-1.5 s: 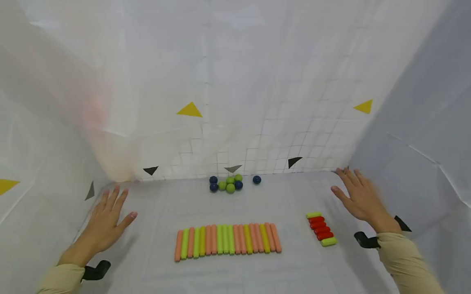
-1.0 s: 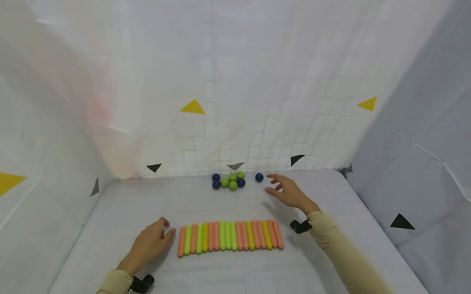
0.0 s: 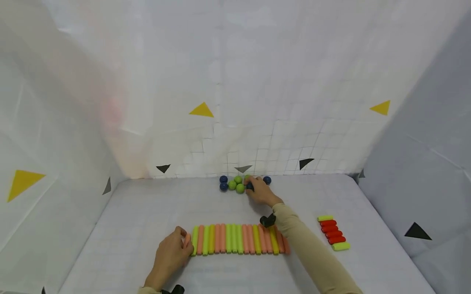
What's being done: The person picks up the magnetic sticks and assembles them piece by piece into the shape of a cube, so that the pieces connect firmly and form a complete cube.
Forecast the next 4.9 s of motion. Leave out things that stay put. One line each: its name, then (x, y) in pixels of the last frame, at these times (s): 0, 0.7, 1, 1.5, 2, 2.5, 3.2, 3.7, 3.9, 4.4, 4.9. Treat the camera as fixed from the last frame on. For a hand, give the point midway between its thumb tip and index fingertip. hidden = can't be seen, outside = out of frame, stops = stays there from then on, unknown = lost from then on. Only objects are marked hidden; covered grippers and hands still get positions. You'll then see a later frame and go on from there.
long pink magnetic stick: (188, 240) (183, 238) (194, 219) (204, 211) (204, 213) (203, 212) (207, 212) (207, 211) (208, 210) (209, 212) (210, 213)
dark blue magnetic ball: (249, 186) (242, 186) (227, 188) (212, 194) (210, 196) stops
long lime green magnetic stick: (229, 238) (229, 238) (229, 238) (229, 238) (229, 238) (229, 238) (229, 238) (230, 235) (233, 225) (235, 197) (225, 196)
left hand: (192, 240) (190, 226) (201, 209) (212, 203) (212, 205) (211, 204) (214, 205) stops
right hand: (250, 187) (244, 187) (230, 187) (215, 193) (213, 194) (221, 199) (229, 233) (233, 229) (239, 218) (248, 197) (238, 194)

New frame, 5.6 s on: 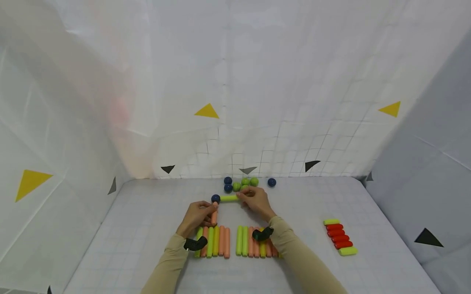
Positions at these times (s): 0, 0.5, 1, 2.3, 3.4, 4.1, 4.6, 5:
long lime green magnetic stick: (239, 241) (239, 241) (239, 241) (239, 241) (238, 241) (245, 218) (249, 212) (248, 211)
right hand: (243, 194) (252, 187) (249, 189) (245, 196) (242, 234) (250, 211) (251, 208) (251, 207)

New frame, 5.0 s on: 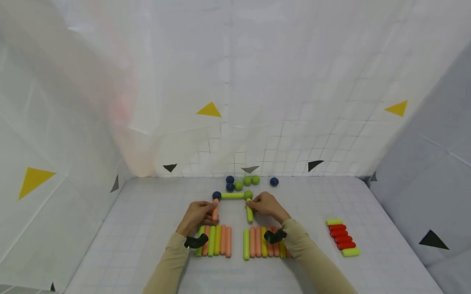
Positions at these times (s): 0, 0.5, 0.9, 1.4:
long pink magnetic stick: (215, 210) (215, 211) (212, 212) (208, 218)
dark blue magnetic ball: (216, 195) (216, 197) (208, 201) (199, 209)
long lime green magnetic stick: (233, 196) (231, 196) (224, 198) (213, 203)
green magnetic ball: (248, 195) (247, 194) (239, 194) (226, 194)
long lime green magnetic stick: (249, 211) (249, 209) (245, 207) (236, 203)
left hand: (222, 205) (221, 205) (216, 203) (205, 209)
right hand: (253, 206) (254, 204) (249, 206) (240, 205)

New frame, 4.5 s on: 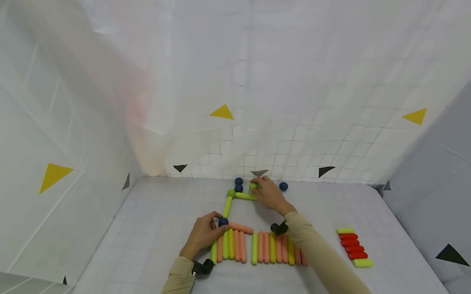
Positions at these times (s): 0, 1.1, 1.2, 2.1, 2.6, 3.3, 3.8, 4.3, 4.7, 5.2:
green magnetic ball: (254, 186) (259, 196) stops
long pink magnetic stick: (243, 247) (243, 247) (243, 247) (243, 247) (243, 247) (243, 247) (243, 247) (246, 255) (248, 260) (250, 265)
right hand: (255, 187) (264, 195) (263, 194) (257, 197) (259, 196) (267, 208) (249, 232) (243, 248) (240, 248) (244, 252)

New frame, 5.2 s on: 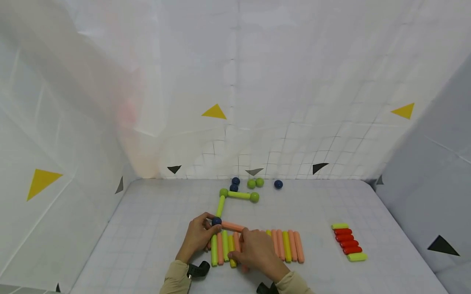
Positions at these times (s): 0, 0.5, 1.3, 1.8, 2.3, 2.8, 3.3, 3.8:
long pink magnetic stick: (237, 245) (238, 247) (253, 214) (253, 211) stops
dark blue magnetic ball: (278, 184) (278, 184) (278, 184) (278, 184) (278, 184) (278, 184) (281, 190) (273, 201)
right hand: (240, 250) (243, 255) (259, 219) (260, 216) (261, 211) (286, 184) (281, 190) (275, 202)

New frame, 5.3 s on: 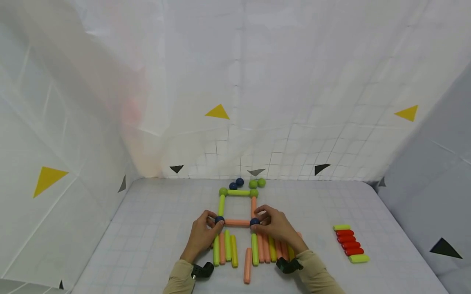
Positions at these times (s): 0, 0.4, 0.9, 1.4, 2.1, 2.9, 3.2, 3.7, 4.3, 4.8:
long lime green magnetic stick: (216, 250) (216, 250) (216, 250) (216, 250) (216, 250) (216, 250) (216, 250) (229, 248) (232, 244) (245, 204)
right hand: (258, 220) (254, 224) (256, 222) (256, 220) (257, 217) (252, 225) (233, 241) (227, 242) (238, 229) (255, 195)

